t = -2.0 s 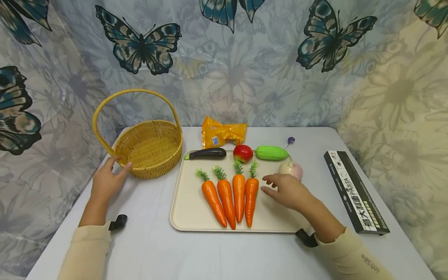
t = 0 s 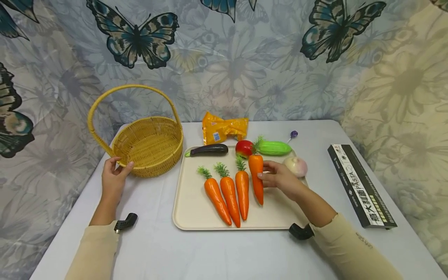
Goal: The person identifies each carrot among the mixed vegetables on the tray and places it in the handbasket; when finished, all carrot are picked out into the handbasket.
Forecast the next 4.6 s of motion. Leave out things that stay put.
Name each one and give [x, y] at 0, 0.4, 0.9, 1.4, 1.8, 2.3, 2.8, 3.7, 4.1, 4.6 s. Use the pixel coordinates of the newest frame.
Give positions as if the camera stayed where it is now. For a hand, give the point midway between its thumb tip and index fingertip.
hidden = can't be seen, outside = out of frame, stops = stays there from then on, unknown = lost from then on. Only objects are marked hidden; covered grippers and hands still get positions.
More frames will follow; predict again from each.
orange carrot with green top: [257, 176] [240, 159] [216, 150] [188, 147] [167, 142] [149, 135] [143, 143] [143, 149] [148, 155] [148, 155]
right hand: [263, 171] [247, 153] [224, 143] [196, 141] [175, 135] [156, 130] [150, 138] [150, 147] [153, 146] [175, 143]

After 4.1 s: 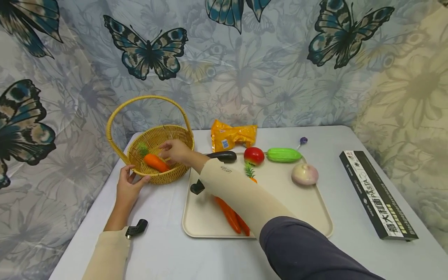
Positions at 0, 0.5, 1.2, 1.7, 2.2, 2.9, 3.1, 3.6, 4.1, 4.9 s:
orange carrot with green top: [253, 181] [253, 181] [253, 181] [253, 181] [253, 181] [251, 201] [251, 200] [254, 193] [242, 180] [219, 161]
right hand: [164, 152] [184, 150] [223, 166] [247, 174] [257, 185] [258, 192] [258, 190] [261, 184] [249, 174] [225, 156]

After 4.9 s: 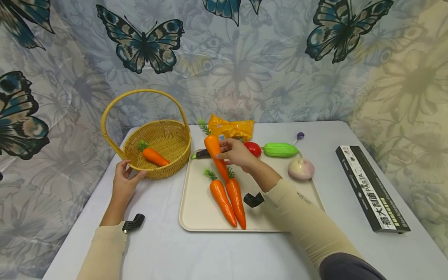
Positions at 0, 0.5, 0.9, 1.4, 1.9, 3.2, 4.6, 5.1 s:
orange carrot with green top: [216, 156] [204, 148] [191, 144] [177, 136] [164, 136] [162, 151] stops
right hand: [222, 151] [209, 143] [196, 140] [182, 132] [170, 131] [171, 139] [235, 164] [246, 181]

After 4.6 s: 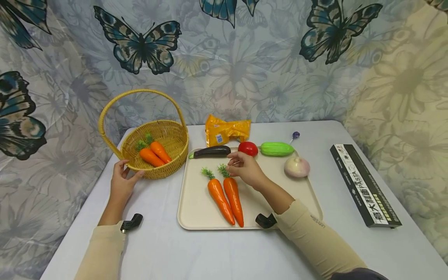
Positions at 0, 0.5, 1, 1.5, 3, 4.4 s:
orange carrot with green top: [234, 200] [234, 200] [230, 197] [233, 196] [209, 165] [174, 132]
right hand: [232, 163] [243, 179] [239, 189] [240, 190] [213, 160] [178, 126]

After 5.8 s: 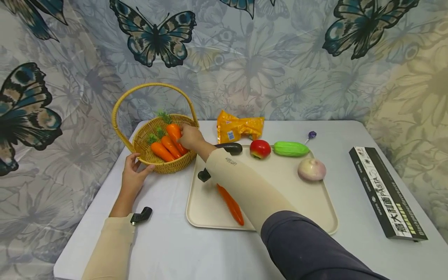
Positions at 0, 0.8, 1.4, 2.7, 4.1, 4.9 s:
orange carrot with green top: [231, 202] [231, 202] [231, 202] [230, 199] [220, 183] [202, 160]
right hand: [184, 135] [186, 132] [213, 150] [234, 191] [224, 180] [206, 157]

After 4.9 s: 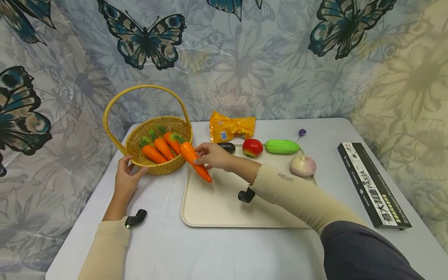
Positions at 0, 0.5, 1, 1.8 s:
orange carrot with green top: [195, 160] [185, 147] [179, 134] [175, 128]
right hand: [199, 157] [190, 144] [183, 129] [181, 125]

